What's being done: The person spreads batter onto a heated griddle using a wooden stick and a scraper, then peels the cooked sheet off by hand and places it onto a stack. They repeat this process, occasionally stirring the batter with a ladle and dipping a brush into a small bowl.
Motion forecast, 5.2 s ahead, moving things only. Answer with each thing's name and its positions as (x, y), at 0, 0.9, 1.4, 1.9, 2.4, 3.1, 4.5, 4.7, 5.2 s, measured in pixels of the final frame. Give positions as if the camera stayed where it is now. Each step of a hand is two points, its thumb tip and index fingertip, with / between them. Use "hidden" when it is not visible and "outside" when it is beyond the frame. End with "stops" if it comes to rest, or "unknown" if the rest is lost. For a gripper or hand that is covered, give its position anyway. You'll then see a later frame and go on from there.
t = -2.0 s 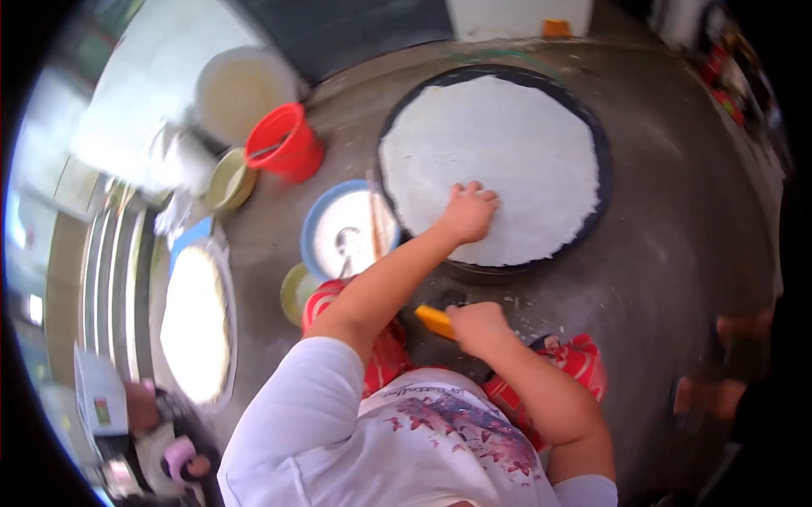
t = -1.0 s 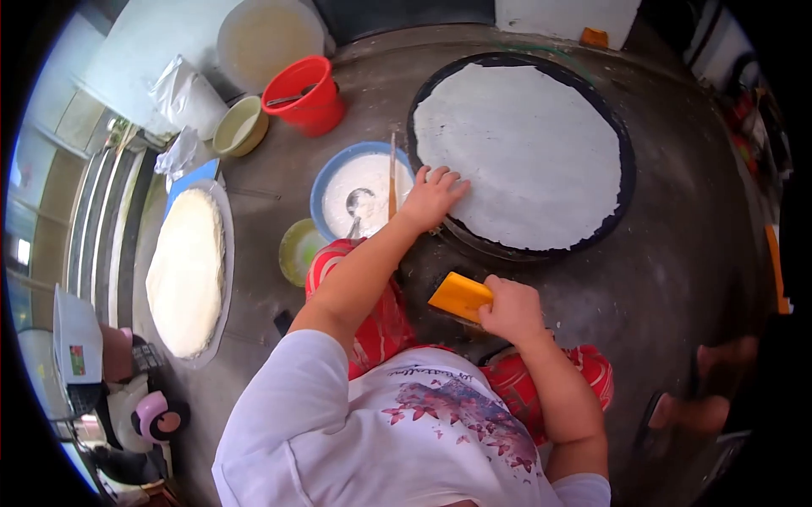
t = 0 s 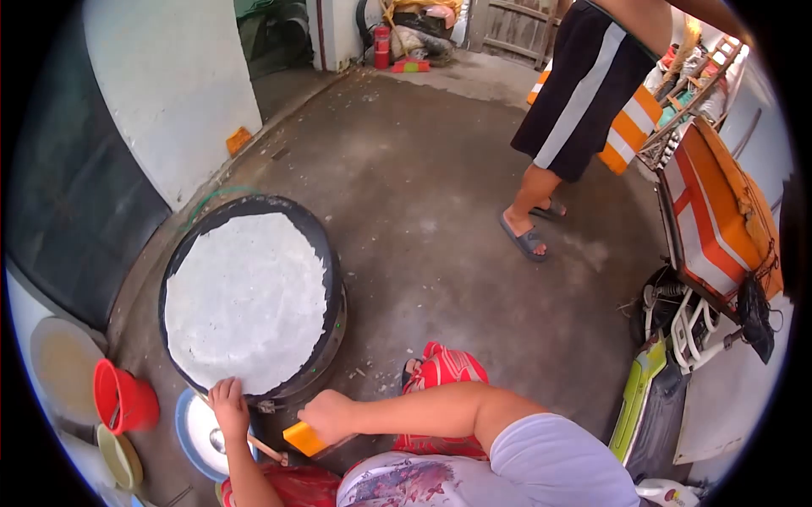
thin round white cooked sheet: (245, 302) (234, 311) (221, 352) (100, 464) hidden outside stops
orange scraper with metal edge: (306, 439) (354, 404) (345, 369) (165, 450) outside (207, 479) outside stops
long flat wooden stick: (260, 446) (260, 446) (260, 446) (260, 446) (260, 446) (260, 446) (214, 421) (210, 413) (204, 497)
green silicone spatula: hidden hidden outside outside outside outside outside outside (262, 500)
left hand: (238, 398)/(238, 383) (227, 394)/(225, 383) (160, 428)/(160, 421) unknown
right hand: (320, 430)/(315, 420) (320, 385)/(325, 369) (314, 341)/(307, 326) (104, 470)/(96, 463) outside outside (256, 446)/(267, 430) (257, 423)/(261, 421) (216, 476)/(210, 471)

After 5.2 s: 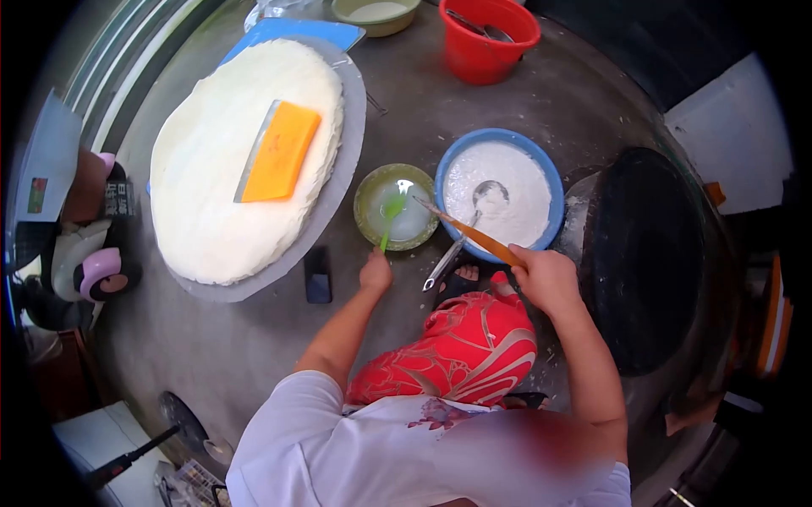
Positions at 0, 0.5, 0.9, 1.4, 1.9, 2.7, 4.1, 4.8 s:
long flat wooden stick: (472, 233) (443, 230) (435, 222) (443, 233) (456, 219) (467, 233) (638, 252) (647, 252)
green silicone spatula: (390, 219) (396, 222) (406, 227) (390, 225) (389, 227) (393, 221) (549, 201) (489, 134)
left hand: (388, 262)/(379, 253) (382, 256)/(382, 260) (385, 260)/(387, 265) (374, 256)/(369, 258) (380, 259)/(379, 261) (381, 254)/(384, 261) (564, 181)/(562, 179) (489, 134)/(484, 134)
right hand: (516, 267)/(515, 248) (479, 254)/(480, 240) (484, 250)/(470, 238) (492, 263)/(481, 251) (502, 263)/(492, 244) (524, 285)/(521, 266) (625, 361)/(636, 344) (630, 367)/(641, 350)

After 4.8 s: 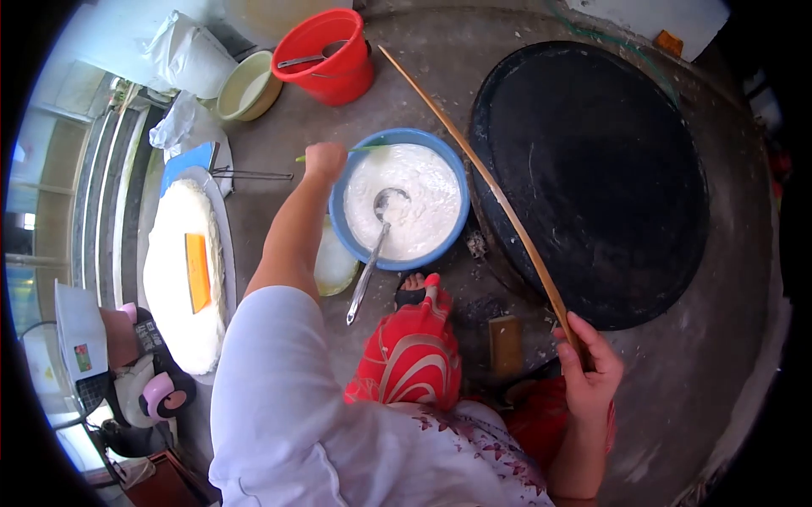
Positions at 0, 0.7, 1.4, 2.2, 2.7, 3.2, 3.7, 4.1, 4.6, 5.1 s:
long flat wooden stick: (495, 190) (478, 224) (460, 239) (452, 218) (466, 193) (458, 194) (469, 201) (466, 210) (433, 257) (449, 242)
green silicone spatula: (359, 150) (342, 270) (317, 229) (297, 253) (418, 221) (365, 266) (329, 239) (333, 230) (324, 276) (285, 302)
left hand: (336, 159)/(336, 161) (342, 266)/(338, 262) (331, 248)/(331, 241) (321, 275)/(326, 278) (438, 243)/(442, 248) (362, 272)/(367, 270) (317, 229)/(321, 228) (322, 213)/(320, 211) (346, 268)/(356, 282) (322, 292)/(338, 304)
right hand: (561, 347)/(572, 319) (555, 386)/(566, 358) (535, 369)/(543, 342) (522, 345)/(526, 317) (528, 332)/(536, 302) (526, 333)/(533, 304) (531, 323)/(537, 295) (533, 330)/(541, 303) (499, 340)/(501, 319) (507, 326)/(504, 308)

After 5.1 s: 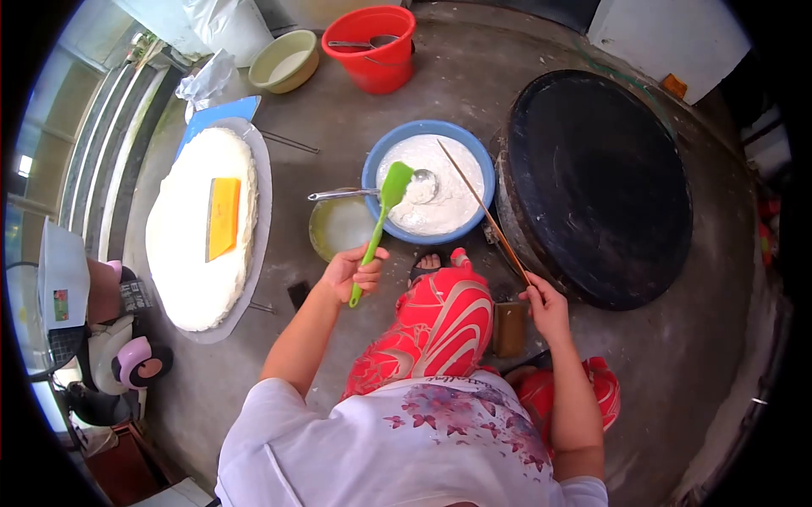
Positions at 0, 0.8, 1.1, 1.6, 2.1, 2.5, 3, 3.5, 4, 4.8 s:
long flat wooden stick: (486, 213) (476, 208) (479, 205) (491, 194) (495, 197) (496, 194) (497, 194) (497, 191) (496, 197) (538, 180)
green silicone spatula: (384, 213) (366, 230) stops
metal ladle: (368, 191) (368, 191) (395, 206) (415, 193) (410, 203) (415, 179) (424, 222) (414, 181) (419, 218) (380, 177)
left hand: (366, 244)/(382, 256) (337, 215)/(334, 189) (363, 231)/(363, 231) (398, 229)/(399, 229) (390, 230)/(387, 232) (406, 208)/(401, 211) (412, 238)/(418, 243) (400, 221)/(396, 220) (408, 235)/(406, 241) (352, 216)/(373, 221)
right hand: (530, 289)/(528, 274) (526, 286)/(524, 271) (528, 286)/(527, 270) (539, 292)/(537, 274) (544, 300)/(543, 282) (546, 300)/(546, 280) (548, 301)/(548, 282) (546, 302)/(546, 283) (545, 299)/(544, 280) (571, 303)/(580, 277)

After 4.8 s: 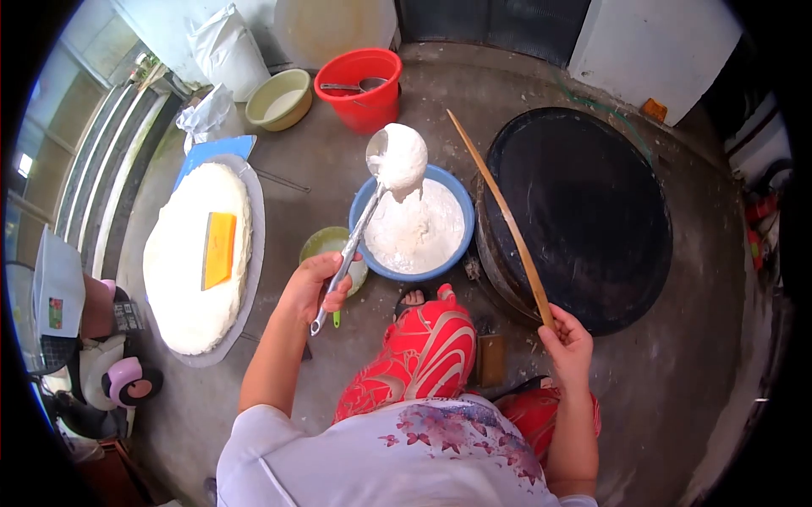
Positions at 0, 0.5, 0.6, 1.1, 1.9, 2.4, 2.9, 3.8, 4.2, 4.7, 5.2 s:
long flat wooden stick: (509, 218) (543, 231) (545, 235) (588, 231) (561, 206) (575, 207) (559, 189) (539, 183) (555, 159) (591, 168) (581, 170)
metal ladle: (364, 219) (370, 216) (374, 209) (478, 152) (496, 187) (500, 179) (536, 119) (407, 243) stops
left hand: (339, 254)/(358, 259) (343, 251)/(363, 255) (348, 246)/(368, 248) (464, 172)/(482, 181) (502, 215)/(503, 205) (505, 196)/(507, 189) (534, 126)/(560, 128) (396, 257)/(414, 251) (400, 266)/(416, 261) stops
right hand: (542, 329)/(551, 305) (575, 339)/(581, 322) (579, 340)/(584, 328) (603, 327)/(614, 303) (586, 273)/(589, 248) (600, 280)/(603, 257) (588, 251)/(585, 226) (568, 249)/(568, 227) (580, 224)/(580, 202) (593, 218)/(600, 202) (592, 226)/(597, 204)

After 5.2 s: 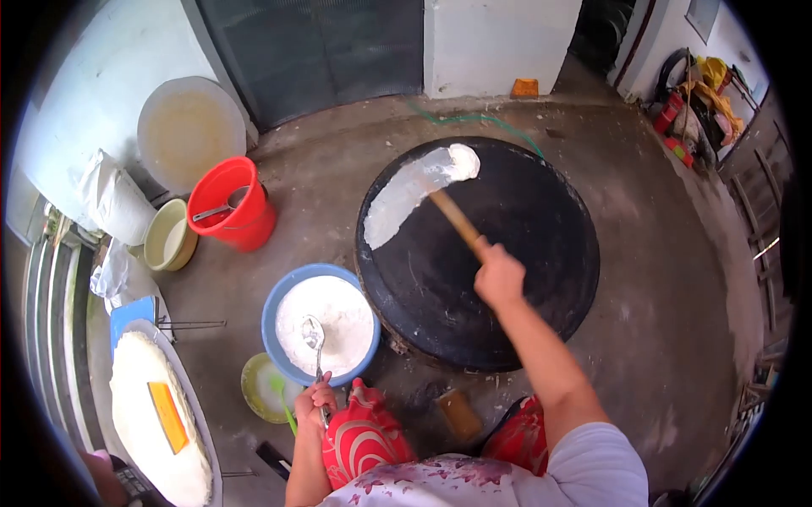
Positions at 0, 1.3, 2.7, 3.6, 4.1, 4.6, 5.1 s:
long flat wooden stick: (453, 213) (498, 218) (579, 212) (516, 226) (530, 238) (476, 255) (474, 260)
left hand: (318, 382)/(327, 374) (315, 379)/(324, 372) (306, 385)/(320, 373) (300, 384)/(316, 376) stops
right hand: (488, 264)/(484, 240) (505, 283)/(520, 250) (591, 250)/(585, 241) (539, 262)/(536, 254) (544, 279)/(542, 269) (508, 285)/(503, 274) (501, 297)/(497, 285)

